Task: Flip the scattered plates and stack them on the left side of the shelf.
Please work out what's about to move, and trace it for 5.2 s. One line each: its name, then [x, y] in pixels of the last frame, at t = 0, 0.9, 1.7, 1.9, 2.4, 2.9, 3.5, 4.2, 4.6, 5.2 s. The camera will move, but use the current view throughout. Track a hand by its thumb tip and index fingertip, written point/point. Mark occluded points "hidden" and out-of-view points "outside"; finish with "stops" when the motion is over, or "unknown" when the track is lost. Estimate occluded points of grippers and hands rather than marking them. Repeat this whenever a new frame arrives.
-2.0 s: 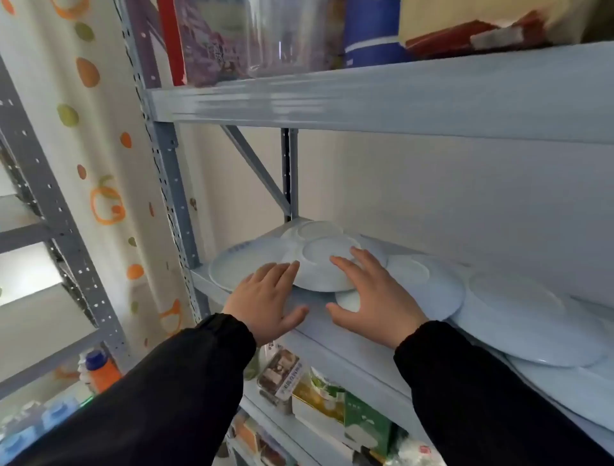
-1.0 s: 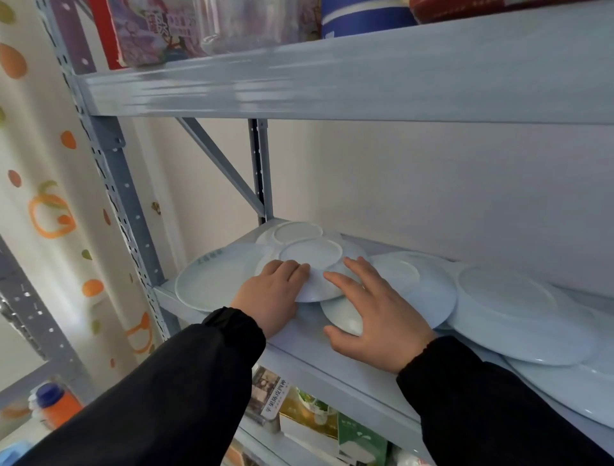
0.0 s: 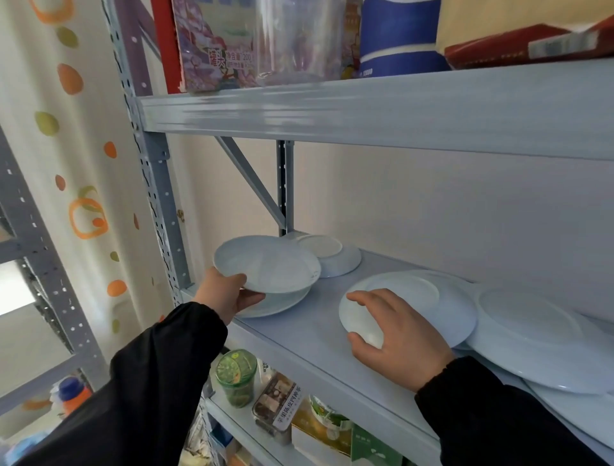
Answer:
pale blue plate: [268, 263] [268, 275] [263, 277] stops
pale blue plate: [328, 255] [328, 255] [328, 255] [328, 255] [318, 250] [336, 255] [321, 216] [243, 254] [234, 275] [234, 278]
left hand: [245, 281]/[241, 271] [267, 292]/[256, 286] [263, 308]/[256, 272] [265, 313]/[259, 274] [267, 336]/[265, 297] [264, 334]/[261, 304] [273, 325]/[272, 284] [217, 321]/[215, 282] [189, 324]/[186, 286] [189, 328]/[186, 287]
right hand: [352, 333]/[346, 293] [353, 332]/[345, 295] [341, 297]/[336, 266] [340, 255]/[342, 231] [315, 250]/[343, 244] [344, 247]/[372, 244] [335, 199]/[339, 196] [260, 275]/[266, 276] [247, 300]/[250, 304] [239, 320]/[244, 292]

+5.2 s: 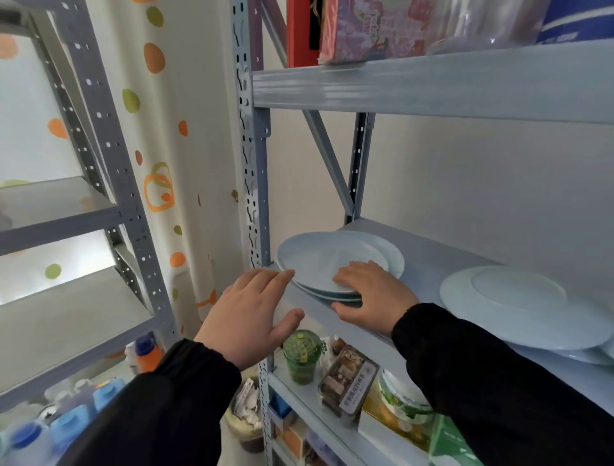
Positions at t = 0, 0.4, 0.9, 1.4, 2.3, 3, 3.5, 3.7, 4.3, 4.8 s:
pale blue plate: [331, 260] [344, 266] stops
pale blue plate: [526, 306] [526, 306] [526, 306] [535, 303] [513, 266] [361, 237] [357, 252] [351, 255] stops
left hand: [300, 305]/[290, 264] [333, 304]/[324, 263] [462, 330]/[448, 291] [531, 351]/[529, 308] [440, 271]/[454, 242] [329, 244]/[326, 225] [331, 258]/[329, 268] [342, 255]/[337, 245] [415, 261]/[418, 246] [507, 298]/[518, 285]
right hand: [333, 303]/[334, 275] [370, 310]/[368, 259] [544, 339]/[537, 280] [577, 345]/[571, 290] [584, 333]/[585, 282] [487, 316]/[479, 279] [494, 316]/[487, 280] [494, 315]/[484, 279] [520, 320]/[509, 284] [613, 354]/[608, 320]

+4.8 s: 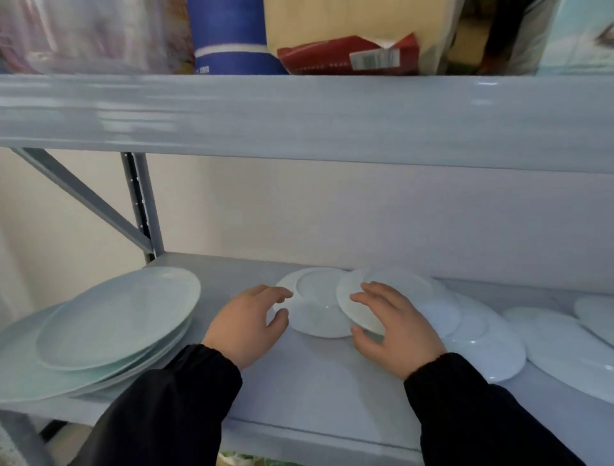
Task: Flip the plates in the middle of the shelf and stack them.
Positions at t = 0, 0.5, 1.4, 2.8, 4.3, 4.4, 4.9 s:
pale blue plate with lettering: [315, 301] [315, 301] [297, 345] [300, 333] [284, 375] stops
pale blue plate with lettering: [401, 301] [401, 301] [389, 304] [403, 306] [407, 266] [396, 256] [344, 297]
left hand: [284, 307]/[292, 290] [323, 317]/[327, 289] [314, 409]/[312, 337] [268, 314]/[257, 290] [270, 343]/[269, 317] [269, 342]/[269, 316] [262, 333]/[264, 317]
right hand: [354, 328]/[351, 299] [374, 328]/[373, 299] [375, 333]/[375, 302] [386, 320]/[387, 294] [454, 298]/[439, 260] [443, 279]/[436, 248] [394, 310]/[391, 284]

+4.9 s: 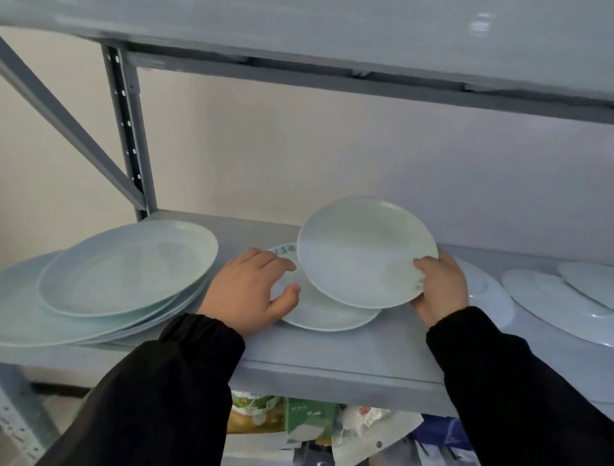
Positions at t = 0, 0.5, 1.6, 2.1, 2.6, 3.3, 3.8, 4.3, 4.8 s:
pale blue plate with lettering: [367, 253] [342, 283] [380, 309] stops
pale blue plate with lettering: [485, 293] [485, 293] [485, 293] [481, 303] [511, 341] [506, 365] [511, 242] [329, 236] [301, 271]
left hand: [293, 284]/[289, 271] [292, 282]/[287, 269] [288, 280]/[286, 269] [289, 279]/[285, 270] [290, 279]/[287, 270] [289, 277]/[286, 268] [286, 275]/[281, 261] [270, 259]/[254, 220] [292, 272]/[283, 242]
right hand: [415, 266]/[412, 241] [401, 266]/[397, 245] [435, 286]/[435, 259] [424, 313]/[433, 282] [447, 353]/[454, 316] [486, 392]/[469, 328] [569, 264]/[572, 235] [384, 267]/[377, 238] [357, 267]/[343, 228]

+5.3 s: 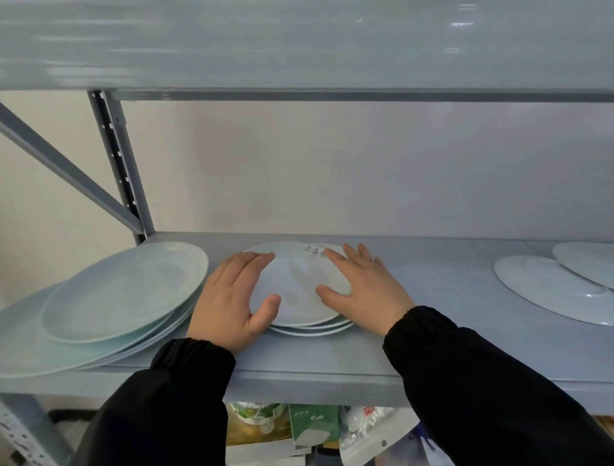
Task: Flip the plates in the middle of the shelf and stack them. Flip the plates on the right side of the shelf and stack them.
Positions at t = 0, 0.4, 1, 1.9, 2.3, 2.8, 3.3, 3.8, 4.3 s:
small pale blue plate: [588, 263] [588, 263] [588, 263] [588, 263] outside outside outside [528, 220] [468, 287]
left hand: [279, 286]/[271, 258] [274, 288]/[270, 257] [270, 288]/[263, 262] [562, 295]/[551, 265] outside/[606, 272] outside outside [510, 258]/[509, 235] [442, 292]/[426, 271]
right hand: [320, 285]/[326, 245] [376, 291]/[379, 252] [509, 299]/[502, 282] outside outside outside outside outside outside

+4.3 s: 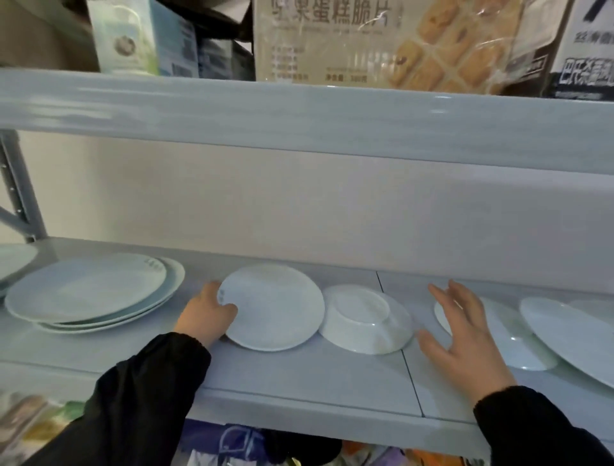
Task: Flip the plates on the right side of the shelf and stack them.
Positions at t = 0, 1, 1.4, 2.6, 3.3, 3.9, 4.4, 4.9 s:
small pale blue plate: [271, 306] [246, 334] stops
small deep white plate: [365, 318] [371, 324] [381, 352] [358, 278] [307, 311] stops
left hand: [228, 308]/[228, 288] [238, 294]/[239, 278] [238, 291]/[236, 277] [237, 288]/[244, 278] [238, 290]/[246, 281] [235, 289]/[245, 278] [233, 287]/[244, 274] [321, 290]/[327, 260]
right hand: [419, 331]/[429, 287] [364, 356]/[364, 314] [387, 400]/[383, 349] [391, 282]/[389, 272] [350, 308]/[340, 297] [349, 300]/[359, 272] [454, 363]/[448, 316] [558, 364]/[564, 326]

